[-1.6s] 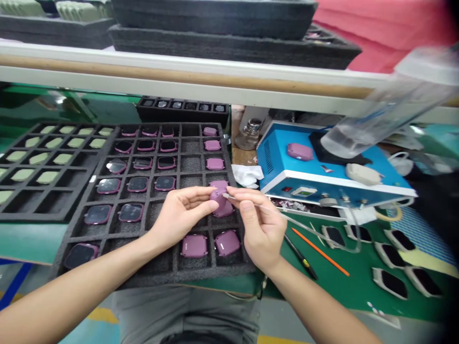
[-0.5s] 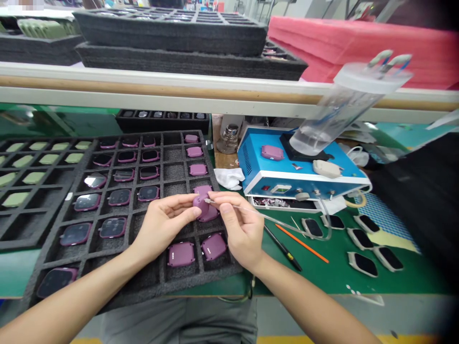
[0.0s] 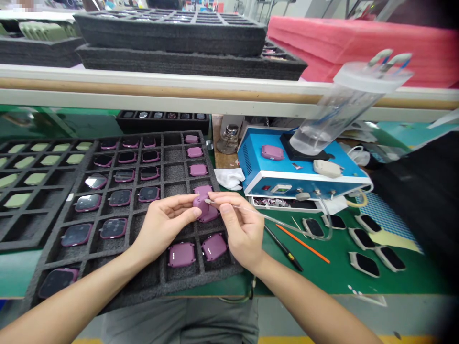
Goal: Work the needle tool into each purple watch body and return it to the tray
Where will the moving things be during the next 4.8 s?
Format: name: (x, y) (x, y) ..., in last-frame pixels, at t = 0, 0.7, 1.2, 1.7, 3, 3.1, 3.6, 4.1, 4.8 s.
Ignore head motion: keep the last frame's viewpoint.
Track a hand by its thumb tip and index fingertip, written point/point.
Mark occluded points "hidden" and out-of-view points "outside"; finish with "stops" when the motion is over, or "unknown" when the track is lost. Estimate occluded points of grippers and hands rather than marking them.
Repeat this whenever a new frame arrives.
needle tool with clear tube: (214, 203) (219, 207) (215, 213) (214, 216) (214, 202) stops
purple watch body: (202, 204) (181, 198) (183, 227) stops
purple watch body: (58, 282) (58, 282) (49, 308) (89, 250) (192, 200) stops
left hand: (207, 211)/(202, 197) (176, 202)/(186, 190) (66, 290)/(81, 274) (95, 249)/(111, 232) (198, 206)/(194, 192) (200, 209)/(197, 194) stops
right hand: (224, 203)/(213, 204) (229, 210)/(219, 208) (226, 213)/(219, 211) (225, 214)/(217, 212) (228, 206)/(218, 205) stops

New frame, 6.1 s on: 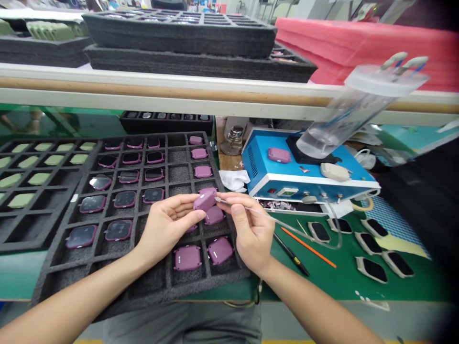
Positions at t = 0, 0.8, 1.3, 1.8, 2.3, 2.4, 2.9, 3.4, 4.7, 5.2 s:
needle tool with clear tube: (224, 202) (224, 202) (226, 203) (228, 212) (223, 212) (223, 211) (225, 207) (223, 203) stops
purple watch body: (205, 200) (205, 198) (204, 199) (184, 187) (183, 202) stops
purple watch body: (118, 229) (118, 229) (118, 229) (118, 229) (116, 243) (122, 238) (210, 207) (209, 204) stops
left hand: (213, 218)/(203, 198) (211, 213)/(203, 196) (211, 216)/(202, 197) (182, 194)/(183, 181) (116, 244)/(130, 230) (111, 250)/(130, 238) (215, 210)/(216, 198) (215, 211)/(214, 198) stops

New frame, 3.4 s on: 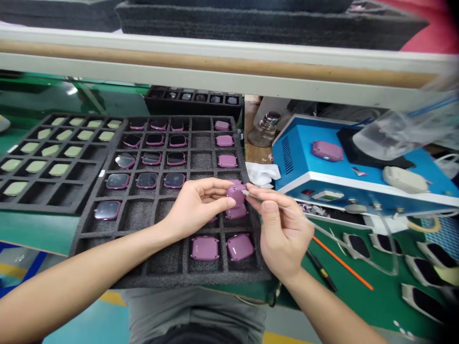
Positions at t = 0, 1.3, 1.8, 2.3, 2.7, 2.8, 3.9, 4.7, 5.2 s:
purple watch body: (236, 195) (236, 197) (235, 194) (235, 192) (235, 192) (235, 192) (234, 192) (221, 172) (202, 160)
left hand: (242, 203)/(240, 188) (241, 206)/(241, 189) (243, 204)/(240, 186) (245, 202)/(236, 185) (246, 204)/(237, 185) (247, 205)/(237, 185) (246, 207)/(236, 185) (218, 172)/(225, 161) (196, 155)/(205, 150)

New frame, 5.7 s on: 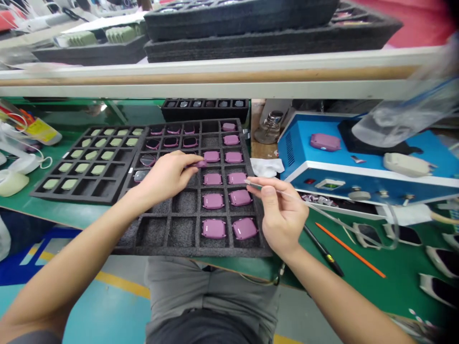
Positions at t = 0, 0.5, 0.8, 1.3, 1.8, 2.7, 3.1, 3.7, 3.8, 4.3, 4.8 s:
purple watch body: (199, 163) (241, 179) (239, 180) (238, 181) (236, 181) (238, 178) (238, 177) (238, 178) (238, 177) (237, 178) (211, 139)
purple watch body: (189, 154) (189, 154) (189, 154) (189, 154) (189, 154) (189, 154) (189, 154) (189, 154) (189, 154) (189, 154) (202, 161)
left hand: (201, 170)/(209, 165) (247, 189)/(241, 178) (244, 190)/(240, 179) (243, 191)/(241, 178) (242, 190)/(240, 179) (242, 187)/(240, 176) (241, 185)/(239, 175) (241, 187)/(239, 176) (241, 187)/(239, 176) (241, 187)/(240, 177) (206, 135)/(214, 134)

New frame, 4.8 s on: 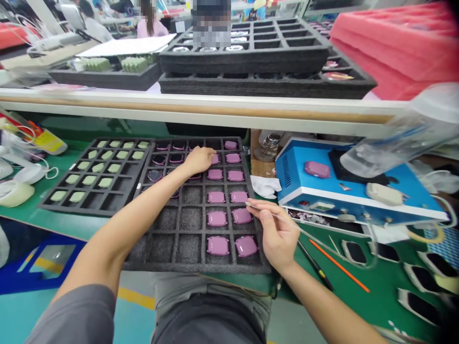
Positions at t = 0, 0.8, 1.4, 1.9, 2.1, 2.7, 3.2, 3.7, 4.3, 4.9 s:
purple watch body: (205, 180) (238, 201) (230, 199) (238, 199) (238, 198) (238, 198) (242, 196) (244, 196) (243, 197) (247, 195)
left hand: (209, 154)/(216, 153) (243, 206)/(244, 198) (240, 202)/(236, 192) (244, 205)/(237, 196) (244, 206)/(238, 196) (245, 210)/(239, 198) stops

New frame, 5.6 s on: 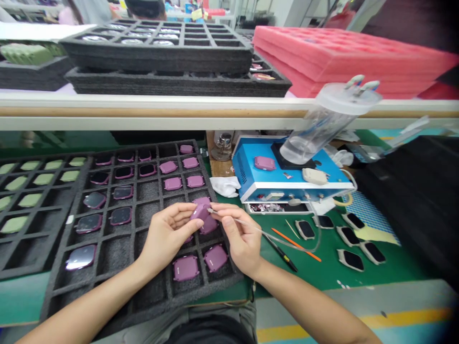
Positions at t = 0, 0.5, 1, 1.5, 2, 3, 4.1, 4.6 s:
needle tool with clear tube: (216, 213) (219, 219) (214, 222) (217, 218) (216, 218) (218, 214) (218, 214) (219, 209)
purple watch body: (200, 212) (172, 155) stops
purple watch body: (147, 170) (148, 173) (148, 176) (189, 204) (199, 220) (202, 217) (203, 216) (208, 211)
left hand: (209, 225)/(200, 213) (168, 153)/(172, 150) (149, 176)/(153, 169) (187, 204)/(191, 199) (205, 226)/(208, 208) (210, 223)/(211, 205) (210, 226)/(212, 207) (211, 220)/(207, 204)

